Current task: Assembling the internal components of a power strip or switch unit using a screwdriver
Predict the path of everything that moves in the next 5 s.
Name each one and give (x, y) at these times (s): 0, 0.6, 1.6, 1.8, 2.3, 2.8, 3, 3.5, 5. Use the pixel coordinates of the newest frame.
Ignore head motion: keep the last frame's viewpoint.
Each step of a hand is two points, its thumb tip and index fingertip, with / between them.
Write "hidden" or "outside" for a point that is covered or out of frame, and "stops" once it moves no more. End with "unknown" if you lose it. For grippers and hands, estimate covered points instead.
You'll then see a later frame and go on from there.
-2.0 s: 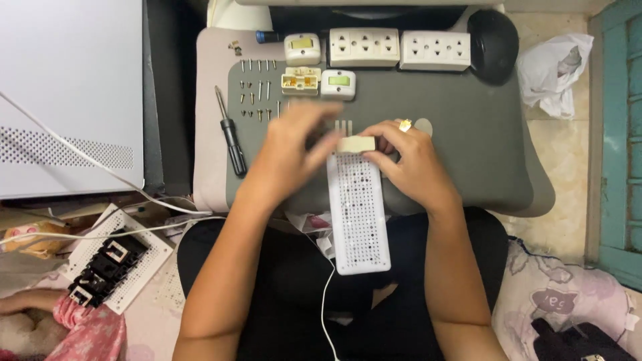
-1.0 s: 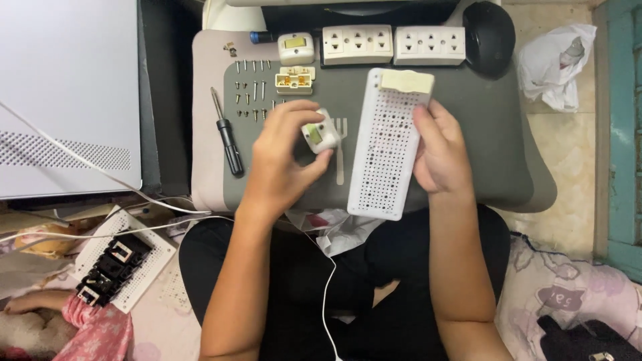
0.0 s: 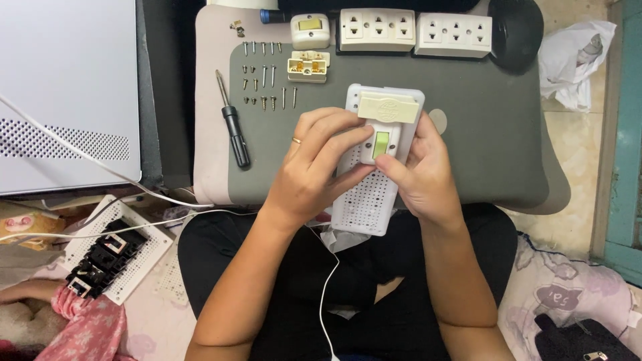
white perforated mounting board with cream fuse holder: (375, 162) (374, 163) (376, 163) (376, 162) (375, 160) (374, 161) (375, 161) (375, 162) (382, 146)
white switch with green rocker: (381, 143) (379, 149) (381, 151) (382, 150) (383, 151) (382, 152) (382, 152) (382, 153) (392, 128)
left hand: (376, 158)/(372, 129) (376, 163)/(369, 137) (376, 164)/(371, 138) (378, 164)/(371, 138) (379, 163)/(372, 139) (378, 165)/(371, 139) (377, 165)/(371, 139) (376, 165)/(370, 140) (263, 72)/(257, 82)
right hand: (374, 155)/(394, 97) (374, 161)/(390, 101) (373, 165)/(393, 107) (375, 164)/(393, 104) (381, 162)/(394, 102) (378, 163)/(393, 104) (378, 162)/(394, 102) (374, 167)/(394, 101) (391, 140)/(404, 89)

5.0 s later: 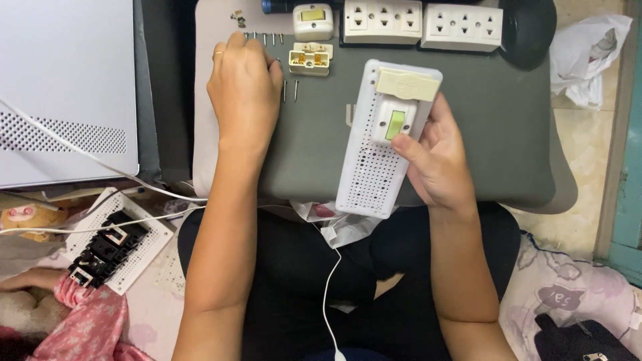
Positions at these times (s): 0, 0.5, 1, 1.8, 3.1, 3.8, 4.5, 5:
white perforated mounting board with cream fuse holder: (384, 142) (378, 149) (359, 155) (390, 149) (428, 162) (423, 162) (422, 162) (381, 166)
white switch with green rocker: (394, 123) (389, 132) (370, 138) (395, 130) (414, 154) (408, 152) (409, 149) (378, 147)
black-handled screwdriver: (230, 113) (230, 113) (230, 113) (234, 112) (345, 180) (342, 178) (343, 175) hidden
long silver screw: hidden (326, 132) (352, 131) (384, 129) (406, 151) (397, 148) (397, 147) hidden
left hand: (263, 63)/(257, 74) (333, 135)/(319, 102) (352, 152)/(352, 145) (260, 118)/(228, 106) (330, 193)/(330, 174) (331, 195)/(326, 169) (329, 183)/(337, 177) (359, 166)/(362, 145)
right hand: (393, 136)/(407, 83) (387, 146)/(400, 89) (368, 151)/(380, 101) (393, 144)/(418, 95) (409, 166)/(464, 108) (405, 164)/(459, 110) (407, 161)/(456, 104) (379, 158)/(394, 104)

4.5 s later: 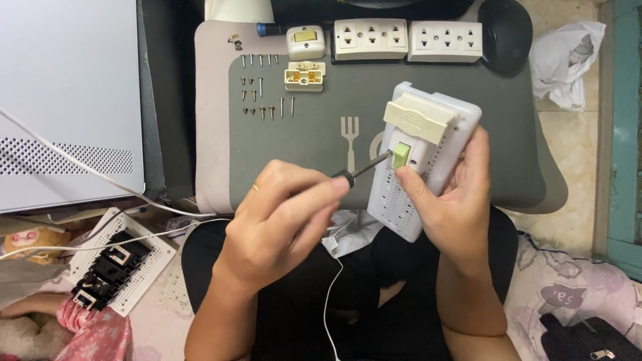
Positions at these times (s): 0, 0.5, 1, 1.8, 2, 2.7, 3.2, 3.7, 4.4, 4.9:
white perforated mounting board with cream fuse holder: (416, 166) (377, 172) (377, 167) (374, 170) (373, 173) (374, 174) (373, 172) (376, 164) (363, 172) (362, 173)
white switch with green rocker: (403, 154) (374, 154) (382, 149) (381, 165) (380, 169) (381, 171) (380, 169) (385, 162) (370, 167) (368, 169)
left hand: (330, 190)/(337, 183) (357, 173)/(358, 153) (316, 149)/(312, 153) (360, 185)/(365, 150) (358, 188)/(365, 152) (360, 190)/(365, 154) (362, 188)/(365, 152) (331, 180)/(326, 178) (336, 175)/(340, 175) (344, 182)/(347, 184)
right hand: (402, 166)/(444, 111) (375, 164)/(387, 114) (380, 166)/(393, 107) (384, 180)/(390, 112) (385, 185)/(393, 114) (386, 188)/(394, 116) (384, 185)/(395, 114) (384, 178)/(405, 111) (371, 183)/(387, 116) (368, 184)/(386, 117)

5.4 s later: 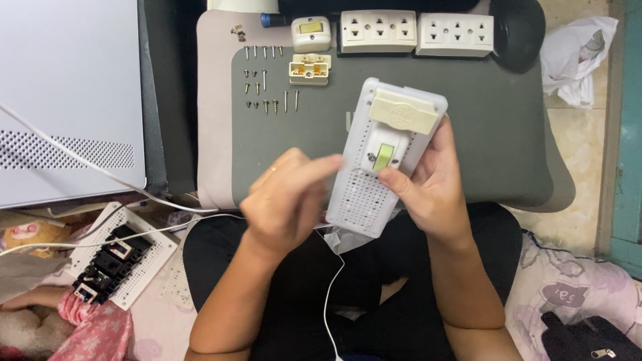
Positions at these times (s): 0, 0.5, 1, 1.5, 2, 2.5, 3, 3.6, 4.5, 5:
white perforated mounting board with cream fuse holder: (379, 161) (358, 180) (344, 189) (347, 186) (386, 169) (392, 170) (389, 170) (369, 176) (380, 173) (380, 178)
white switch with green rocker: (384, 154) (350, 163) (333, 176) (337, 172) (376, 154) (378, 157) (379, 160) (370, 165) (386, 171) (390, 178)
black-handled screwdriver: hidden (275, 209) (276, 205) (296, 198) (324, 184) (316, 188) (305, 197) (311, 201) (319, 207) (318, 215)
long silver screw: (371, 157) (338, 165) (319, 177) (325, 172) (369, 153) (370, 156) (364, 161) hidden hidden hidden
left hand: (321, 178)/(334, 160) (173, 238)/(166, 242) (209, 252)/(200, 259) (294, 230)/(293, 233) (312, 205)/(302, 188) (304, 196)/(277, 177) (297, 204)/(240, 185) (354, 170)/(354, 170) (348, 196)/(339, 194) (346, 201)/(341, 202)
right hand: (383, 172)/(413, 105) (350, 176)/(366, 129) (333, 189)/(346, 141) (337, 185)/(353, 134) (373, 167)/(401, 126) (377, 170)/(410, 126) (377, 174)/(411, 118) (374, 180)/(393, 114) (389, 189)/(407, 118) (394, 197)/(407, 125)

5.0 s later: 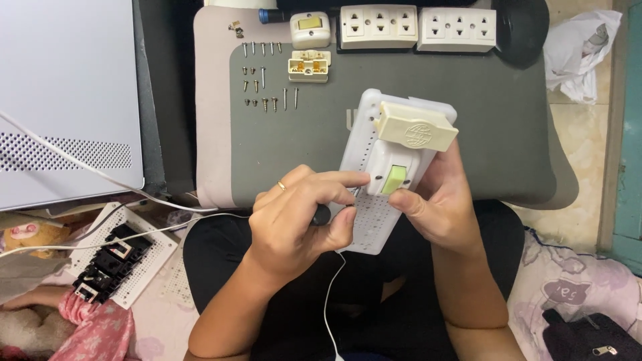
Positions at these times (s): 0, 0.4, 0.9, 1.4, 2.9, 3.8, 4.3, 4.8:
white perforated mounting board with cream fuse holder: (383, 175) (385, 176) (387, 175) (388, 174) (392, 176) (362, 184) (334, 202) (339, 199)
white switch with green rocker: (394, 175) (395, 176) (397, 177) (397, 175) (376, 186) (361, 164) (326, 185) (331, 181)
black-handled screwdriver: (321, 215) (322, 216) (324, 217) (325, 215) (314, 193) (263, 220) (280, 206) (310, 223)
long silver screw: hidden hidden hidden hidden hidden (350, 167) (303, 191) (310, 187)
left hand: (349, 200)/(344, 200) (350, 199)/(347, 202) (352, 201)/(349, 204) (355, 199)/(350, 201) (364, 188)/(353, 187) (250, 214)/(232, 234) (261, 241)/(250, 227) (333, 250)/(305, 246)
right hand: (398, 195)/(411, 121) (398, 194)/(408, 118) (401, 196)/(411, 120) (400, 194)/(413, 119) (377, 202)/(425, 138) (363, 180)/(363, 123) (331, 197)/(328, 151) (337, 192)/(334, 147)

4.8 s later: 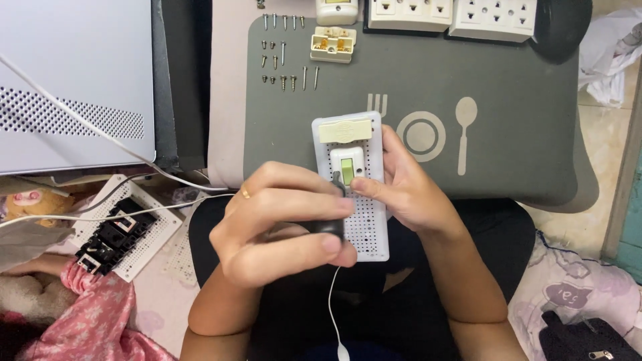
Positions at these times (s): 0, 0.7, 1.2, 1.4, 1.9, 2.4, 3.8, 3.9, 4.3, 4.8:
white perforated mounting board with cream fuse holder: (353, 189) (353, 190) (354, 189) (354, 190) (358, 185) (365, 177) (388, 163) (390, 166) (394, 169) (401, 157)
white switch with green rocker: (347, 169) (348, 169) (349, 167) (350, 168) (355, 163) (366, 162) (402, 126) (399, 127) (396, 128) (411, 123)
black-handled screwdriver: (334, 213) (333, 211) (338, 203) (337, 208) (340, 199) (340, 206) (246, 46) (248, 38) (255, 17) hidden
long silver screw: (336, 174) hidden hidden hidden (341, 167) (351, 165) (391, 124) (389, 125) (385, 128) (400, 124)
long silver screw: (283, 53) (283, 53) (283, 53) (283, 53) (283, 53) (283, 53) (283, 53) (283, 53) (301, 67) (322, 84)
left hand: (356, 243)/(329, 237) (317, 227)/(344, 234) (331, 228)/(354, 240) (346, 249)/(351, 236) (341, 226)/(359, 241) (302, 249)/(352, 264) (273, 64)/(284, 47) (280, 56)/(280, 47) (291, 49)/(279, 52) (315, 82)/(337, 55)
right hand: (353, 181)/(351, 134) (356, 182)/(351, 133) (356, 180)/(351, 133) (358, 181)/(353, 133) (357, 176)/(361, 124) (369, 174)/(373, 116) (406, 141)/(398, 99) (405, 142)/(396, 101) (406, 144)/(401, 96) (414, 140)/(420, 85)

